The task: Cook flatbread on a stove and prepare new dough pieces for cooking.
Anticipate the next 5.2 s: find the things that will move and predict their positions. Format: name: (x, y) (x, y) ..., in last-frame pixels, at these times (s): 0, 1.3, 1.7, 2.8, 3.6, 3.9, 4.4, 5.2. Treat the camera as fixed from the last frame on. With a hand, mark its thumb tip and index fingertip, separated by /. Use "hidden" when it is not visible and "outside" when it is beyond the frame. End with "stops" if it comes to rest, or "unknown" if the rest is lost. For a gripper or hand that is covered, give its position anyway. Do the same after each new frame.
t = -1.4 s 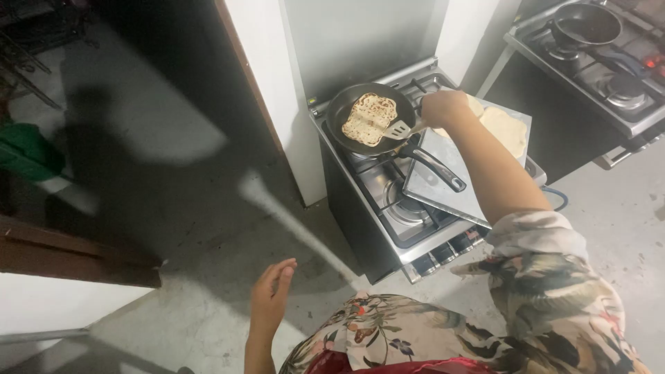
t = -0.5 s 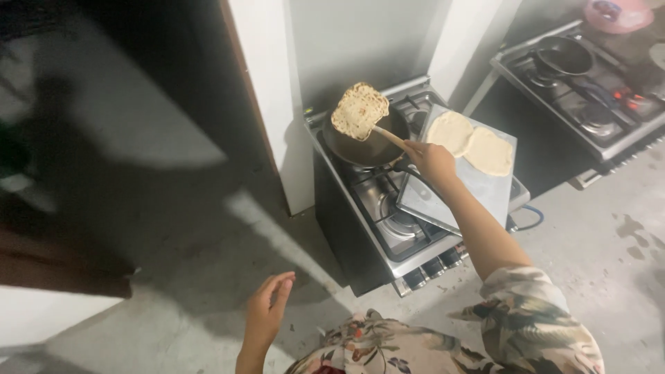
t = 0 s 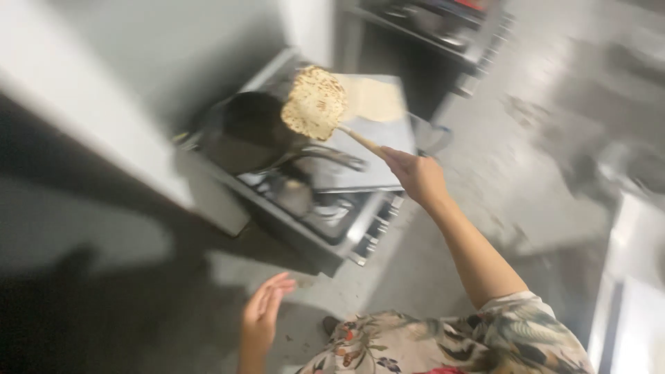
slotted spatula with wooden handle: (359, 139) outside outside outside stops
browned cooked flatbread: (315, 103) outside stops
large thin dough sheet: hidden (642, 329) (642, 329) (642, 329) (587, 359) (590, 359) (591, 361) outside
left hand: (277, 291)/(285, 277) (480, 284)/(480, 279) (536, 276)/(536, 276) (528, 327)/(523, 322) (562, 323)/(554, 317) (552, 336)/(534, 332) (564, 331)/(552, 329) (638, 353)/(630, 343)
right hand: (388, 160)/(387, 147) outside outside (583, 354)/(584, 351) (575, 337)/(575, 340) (580, 338)/(583, 338) (584, 361)/(585, 361) outside

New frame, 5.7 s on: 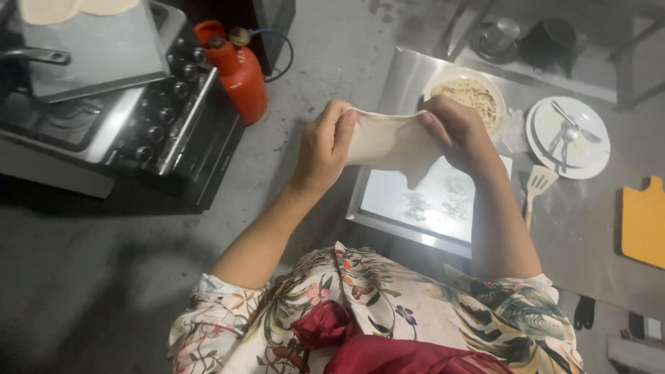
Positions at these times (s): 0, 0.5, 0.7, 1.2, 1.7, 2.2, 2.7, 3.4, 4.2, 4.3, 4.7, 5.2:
large thin dough sheet: (391, 143) (356, 148) (329, 144) (246, 190) (250, 203) (286, 200) (351, 226) (246, 229) outside outside outside outside
left hand: (352, 112)/(351, 117) (310, 144)/(322, 141) (298, 123)/(303, 109) (298, 148)/(287, 136) (311, 167)/(302, 170) (294, 186)/(283, 165) (270, 158)/(278, 135) (218, 175)/(209, 162) outside outside outside outside
right hand: (421, 117)/(424, 119) (376, 95)/(373, 94) (336, 115)/(331, 103) (262, 298)/(227, 278) (312, 128)/(291, 137) (345, 97)/(329, 104) (338, 159)/(338, 166) (312, 153)/(314, 155) (74, 133)/(61, 144) (25, 129)/(11, 144) outside outside

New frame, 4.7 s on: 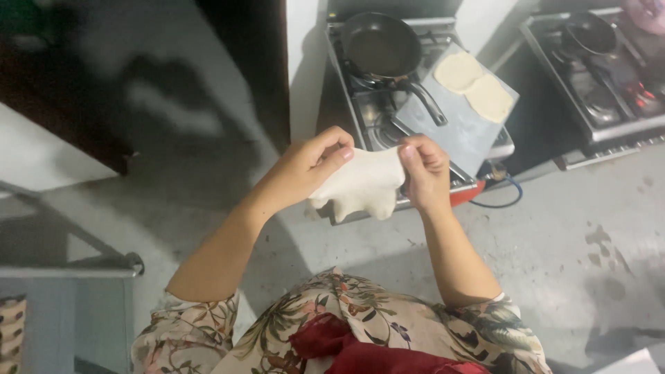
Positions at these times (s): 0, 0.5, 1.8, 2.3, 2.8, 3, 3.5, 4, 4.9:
large thin dough sheet: (359, 182) (342, 169) (307, 164) (328, 156) (374, 146) (389, 138) (401, 141) (408, 136) (411, 66)
left hand: (350, 154)/(348, 155) (353, 149)/(357, 152) (291, 145)/(322, 157) (294, 122)/(296, 156) (319, 116)/(345, 128) (330, 113)/(353, 126) (342, 112)/(354, 122) (343, 107)/(350, 108) (366, 45)/(391, 18)
right hand: (405, 149)/(400, 151) (379, 114)/(374, 122) (372, 178)/(341, 172) (397, 137)/(381, 151) (449, 112)/(432, 122) (453, 107)/(435, 119) (462, 106)/(455, 127) (458, 111)/(447, 135) (468, 49)/(453, 61)

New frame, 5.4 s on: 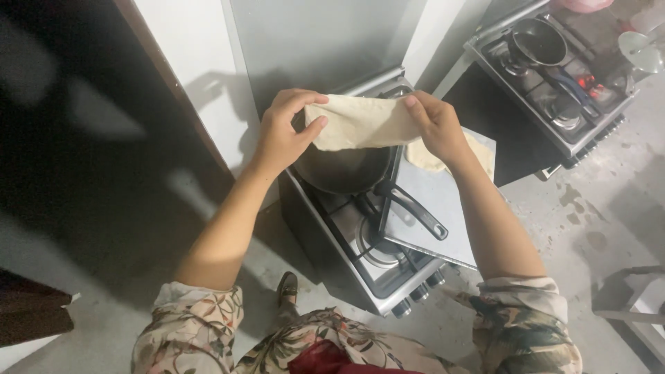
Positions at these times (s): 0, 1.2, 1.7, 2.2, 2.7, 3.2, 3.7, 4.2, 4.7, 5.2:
large thin dough sheet: (363, 122) (373, 163) (363, 143) (348, 112) (338, 144) (338, 151) (343, 159) (344, 167) (364, 161) (364, 161)
left hand: (324, 117)/(323, 98) (336, 150)/(354, 152) (322, 133)/(351, 111) (310, 102)/(336, 90) (313, 158)/(337, 154) (319, 174)/(332, 167) (319, 148)/(320, 144) (330, 149)/(333, 142) (337, 133)/(342, 127) (343, 200)/(349, 196)
right hand: (409, 99)/(400, 109) (408, 124)/(394, 132) (405, 123)/(394, 133) (372, 93)/(369, 96) (366, 158)/(364, 158) (368, 165)/(359, 164) (362, 146)/(355, 143) (364, 152)/(354, 141) (490, 149)/(495, 144) outside

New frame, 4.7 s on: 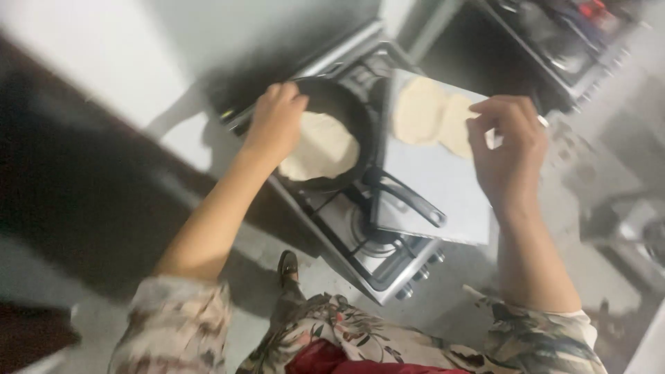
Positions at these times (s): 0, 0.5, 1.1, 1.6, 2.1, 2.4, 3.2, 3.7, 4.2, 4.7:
slotted spatula with wooden handle: hidden outside outside outside outside (591, 230) (389, 142) (374, 169) (368, 178) (445, 175)
left hand: (298, 113)/(303, 104) (317, 185)/(322, 180) (491, 291)/(506, 288) (537, 323)/(557, 318) (498, 315)/(518, 305) (422, 298)/(435, 286) (281, 311)/(285, 296) (295, 299)/(301, 284) stops
right hand: (472, 123)/(477, 118) (589, 360)/(596, 353) outside outside outside (568, 255)/(568, 241) (416, 138)/(416, 132) (404, 158)/(400, 150) (393, 166)/(390, 159) (474, 184)/(468, 170)

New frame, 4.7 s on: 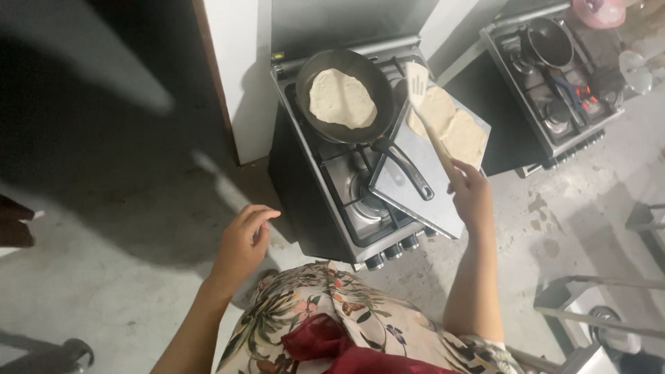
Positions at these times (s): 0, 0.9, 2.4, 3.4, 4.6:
slotted spatula with wooden handle: (433, 137) (472, 162) (354, 129) stops
small flattened dough piece: (433, 111) (433, 111) (433, 111) (426, 116) (412, 108)
left hand: (267, 225)/(276, 213) (275, 218)/(286, 211) (334, 199)/(346, 194) (415, 144)/(424, 140) (392, 114)/(394, 114)
right hand: (454, 172)/(451, 162) (481, 210)/(479, 200) (454, 181)/(456, 177) (413, 129)/(421, 130) (412, 114)/(411, 107)

